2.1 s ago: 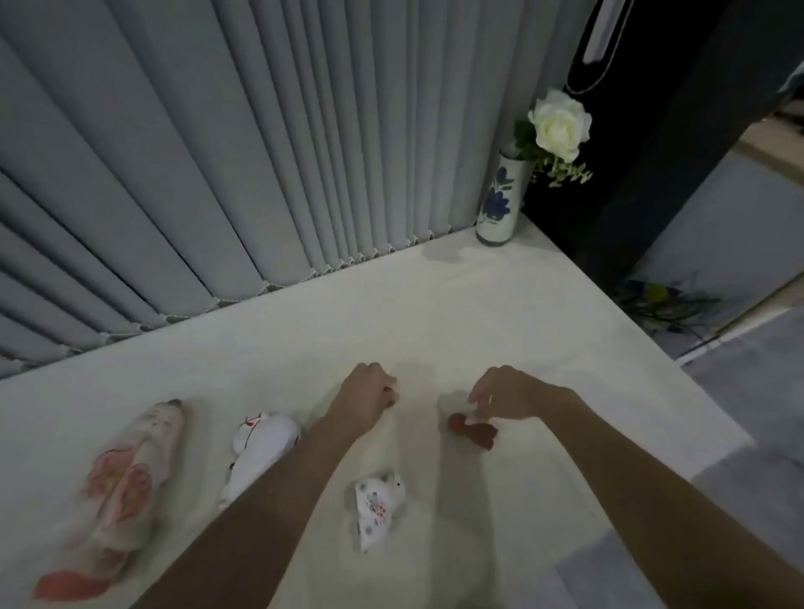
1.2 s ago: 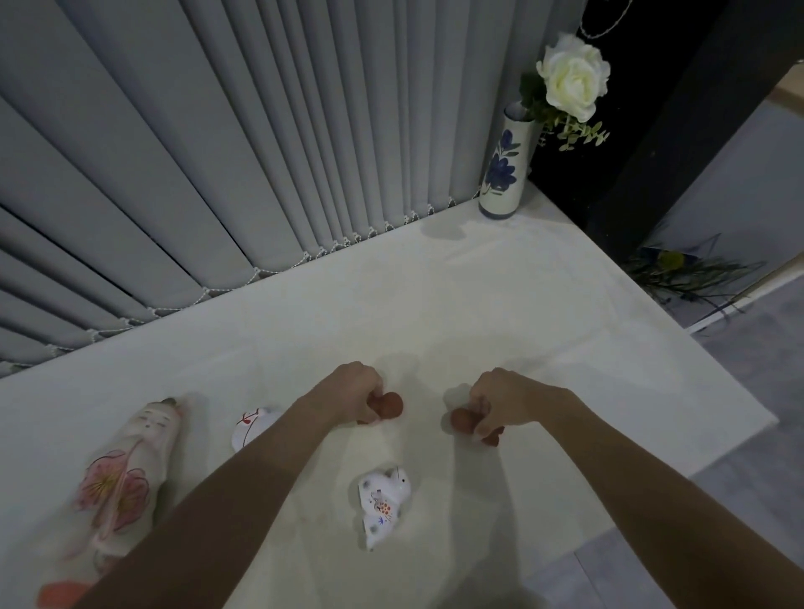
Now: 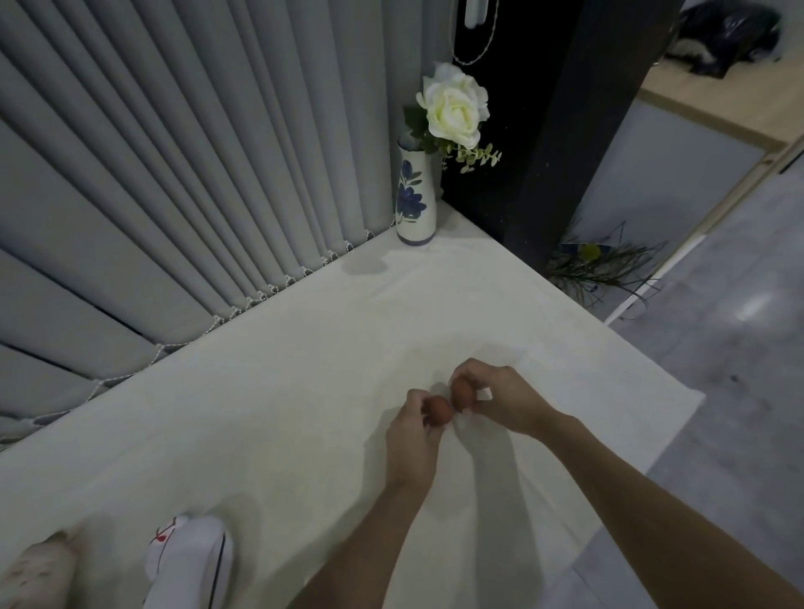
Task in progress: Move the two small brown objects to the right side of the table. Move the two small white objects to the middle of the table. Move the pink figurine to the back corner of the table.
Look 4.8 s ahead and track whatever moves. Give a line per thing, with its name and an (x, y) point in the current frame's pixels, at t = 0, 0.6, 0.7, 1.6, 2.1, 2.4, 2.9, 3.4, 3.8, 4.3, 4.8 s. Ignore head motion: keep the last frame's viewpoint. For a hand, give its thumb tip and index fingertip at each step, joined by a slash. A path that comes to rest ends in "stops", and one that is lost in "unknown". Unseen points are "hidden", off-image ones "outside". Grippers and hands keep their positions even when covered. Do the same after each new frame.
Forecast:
white ceramic animal with purple cord: (188, 565) (188, 565) (188, 565) (183, 584) (200, 576) (232, 559) (334, 485) (328, 497) (337, 473) stops
small white ceramic rabbit: (341, 593) (341, 593) (341, 593) (340, 588) outside (320, 553) (388, 442) (385, 456) (399, 437) stops
pink kimono doll figurine: (35, 580) (35, 580) (35, 580) (35, 580) (35, 580) (35, 580) (35, 580) (35, 580) (35, 580) (35, 580) outside
left hand: (440, 416)/(442, 404) (453, 443)/(424, 389) (440, 456)/(409, 396) (188, 539)/(134, 565) (238, 565)/(203, 544) (263, 600)/(219, 536) (335, 528)/(318, 465) (329, 553)/(315, 479) (280, 541)/(224, 458) outside outside
right hand: (475, 407)/(461, 392) (471, 417)/(451, 359) (471, 414)/(455, 353) (317, 608)/(344, 535) outside/(293, 597) (319, 592)/(316, 548) (398, 443)/(371, 428) (400, 449)/(369, 438) (333, 466)/(289, 408) outside/(100, 550) outside

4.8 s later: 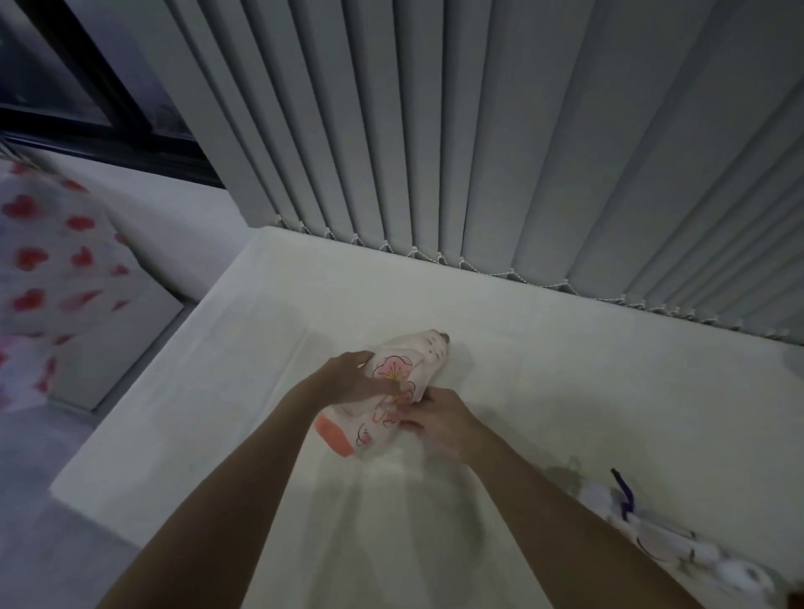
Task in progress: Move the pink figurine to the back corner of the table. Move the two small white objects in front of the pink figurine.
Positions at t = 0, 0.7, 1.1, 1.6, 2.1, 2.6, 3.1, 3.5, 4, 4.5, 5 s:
small white ceramic rabbit: (744, 576) (744, 576) (744, 576) (744, 576) (744, 576) (744, 576) (744, 576) (744, 576) (744, 576) (744, 576) (712, 564)
pink kimono doll figurine: (386, 389) (529, 420) (526, 454) (532, 459) (523, 442) (771, 303) outside outside outside stops
left hand: (404, 385)/(386, 369) (544, 470)/(523, 403) (538, 516)/(514, 427) (544, 523)/(519, 429) (529, 510)/(512, 428) (774, 363)/(750, 288) outside outside outside outside (612, 569)/(627, 480)
right hand: (389, 424)/(388, 406) (523, 463)/(551, 405) (525, 496)/(552, 430) (528, 503)/(555, 420) (514, 485)/(542, 412) (745, 350)/(803, 284) outside outside outside outside (745, 594)/(717, 520)

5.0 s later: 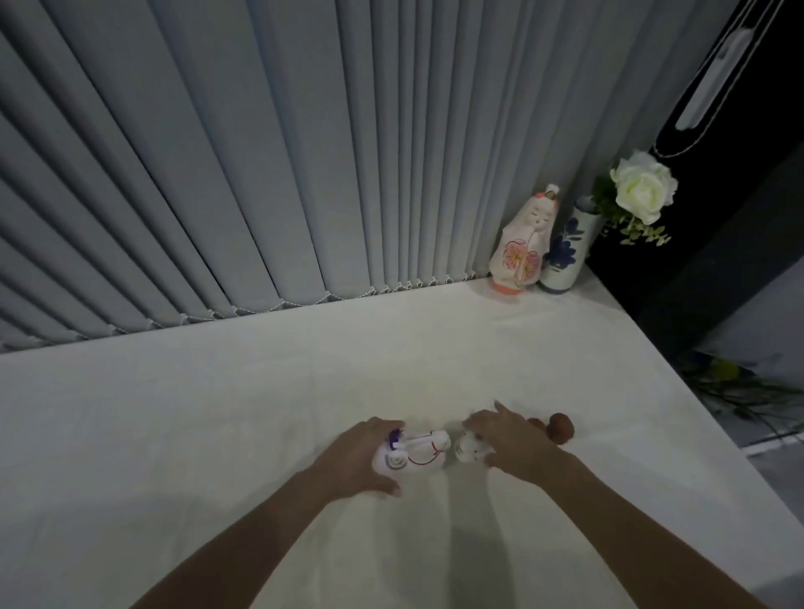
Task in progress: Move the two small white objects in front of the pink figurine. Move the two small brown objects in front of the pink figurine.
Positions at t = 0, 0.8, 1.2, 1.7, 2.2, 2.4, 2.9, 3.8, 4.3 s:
small brown clay figurine: (536, 426) (536, 426) (536, 426) (536, 426) (536, 426) (536, 426) (536, 426) (570, 302) (566, 305)
small brown clay figurine: (560, 429) (560, 429) (560, 429) (560, 429) (560, 429) (560, 429) (560, 429) (601, 307) (589, 309)
white ceramic animal with purple cord: (411, 453) (450, 317) (464, 290) (473, 292) (468, 287) stops
small white ceramic rabbit: (472, 446) (504, 325) (506, 309) (507, 311) (514, 304) stops
left hand: (404, 491)/(401, 420) (437, 335)/(450, 305) (452, 303)/(462, 282) (456, 304)/(472, 282) (454, 303)/(472, 256) (464, 345)/(473, 292) (536, 467)/(524, 427) (563, 313)/(576, 310) (560, 314)/(561, 304)
right hand: (483, 452)/(460, 414) (507, 325)/(505, 310) (510, 308)/(509, 293) (509, 313)/(508, 296) (530, 307)/(532, 275) (558, 333)/(551, 303) (573, 463)/(559, 420) (590, 322)/(592, 317) (580, 321)/(583, 322)

